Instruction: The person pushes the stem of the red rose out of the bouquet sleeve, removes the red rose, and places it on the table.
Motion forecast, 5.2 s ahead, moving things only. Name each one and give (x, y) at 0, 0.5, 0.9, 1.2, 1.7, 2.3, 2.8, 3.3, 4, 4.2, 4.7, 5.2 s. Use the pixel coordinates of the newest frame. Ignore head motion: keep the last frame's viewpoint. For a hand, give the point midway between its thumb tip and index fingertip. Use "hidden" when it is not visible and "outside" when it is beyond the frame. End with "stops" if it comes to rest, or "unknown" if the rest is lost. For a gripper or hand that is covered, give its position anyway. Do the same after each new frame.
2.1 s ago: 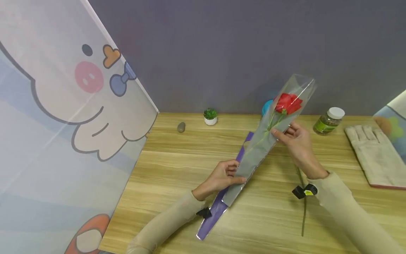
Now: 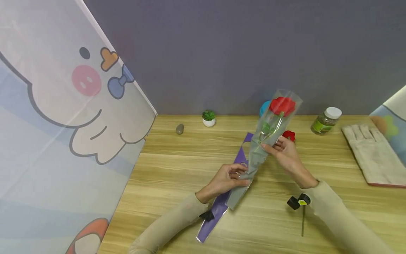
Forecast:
red rose with green stem: (268, 131) (271, 129) (274, 126) (276, 125) (280, 123) (279, 123) (278, 122) (278, 120) (275, 121) stops
grey translucent bouquet sleeve: (258, 151) (261, 151) (263, 149) (264, 148) (266, 145) (268, 144) (268, 144) (267, 145) (264, 146) stops
right hand: (267, 141) (271, 138) (274, 133) (276, 133) (280, 134) (278, 134) (279, 130) (279, 128) (275, 134) (274, 134) (272, 135) (272, 139)

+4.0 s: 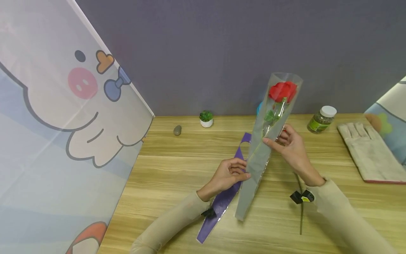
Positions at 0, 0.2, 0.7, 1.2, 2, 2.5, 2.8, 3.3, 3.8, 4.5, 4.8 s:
right hand: (271, 134) (270, 134) (268, 135) (268, 138) (265, 140) (266, 140) (268, 139) (270, 135) (270, 133) (275, 131) (274, 130)

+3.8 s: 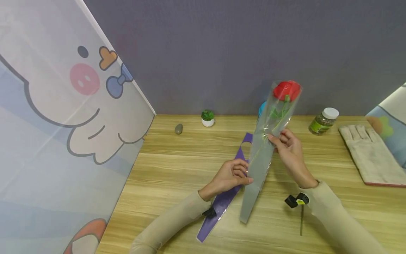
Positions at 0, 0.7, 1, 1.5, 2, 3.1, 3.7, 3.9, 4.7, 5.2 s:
right hand: (273, 133) (277, 132) (277, 131) (275, 132) (280, 128) (284, 124) (283, 126) (282, 127) (274, 132) (274, 132)

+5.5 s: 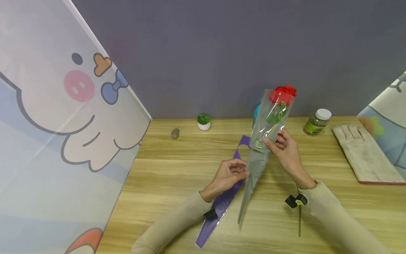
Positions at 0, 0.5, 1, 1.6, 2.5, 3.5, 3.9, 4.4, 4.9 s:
red rose with green stem: (274, 123) (277, 123) (280, 121) (282, 118) (280, 120) (278, 119) (277, 118) (279, 116) (283, 117)
right hand: (269, 135) (271, 134) (275, 131) (276, 129) (272, 135) stops

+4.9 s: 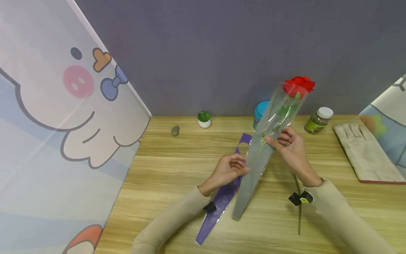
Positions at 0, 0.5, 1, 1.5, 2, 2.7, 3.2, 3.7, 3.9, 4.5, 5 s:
right hand: (272, 134) (272, 134) (284, 124) (290, 117) (288, 117) (282, 122) (278, 129) (274, 131) (273, 133) (272, 134) (279, 131)

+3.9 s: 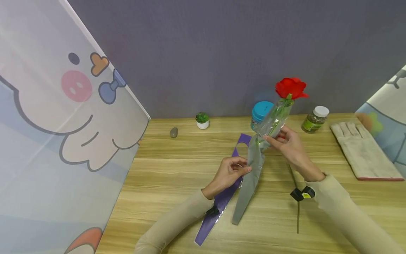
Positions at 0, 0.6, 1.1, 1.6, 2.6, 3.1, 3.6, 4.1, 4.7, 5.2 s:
red rose with green stem: (278, 117) (281, 115) (288, 114) (294, 113) (284, 118) (284, 118) (283, 117) (279, 115) (274, 114) (279, 114)
right hand: (269, 132) (268, 133) (275, 130) (281, 129) (273, 132) (276, 128) (275, 127) (268, 131) (264, 133) (268, 132)

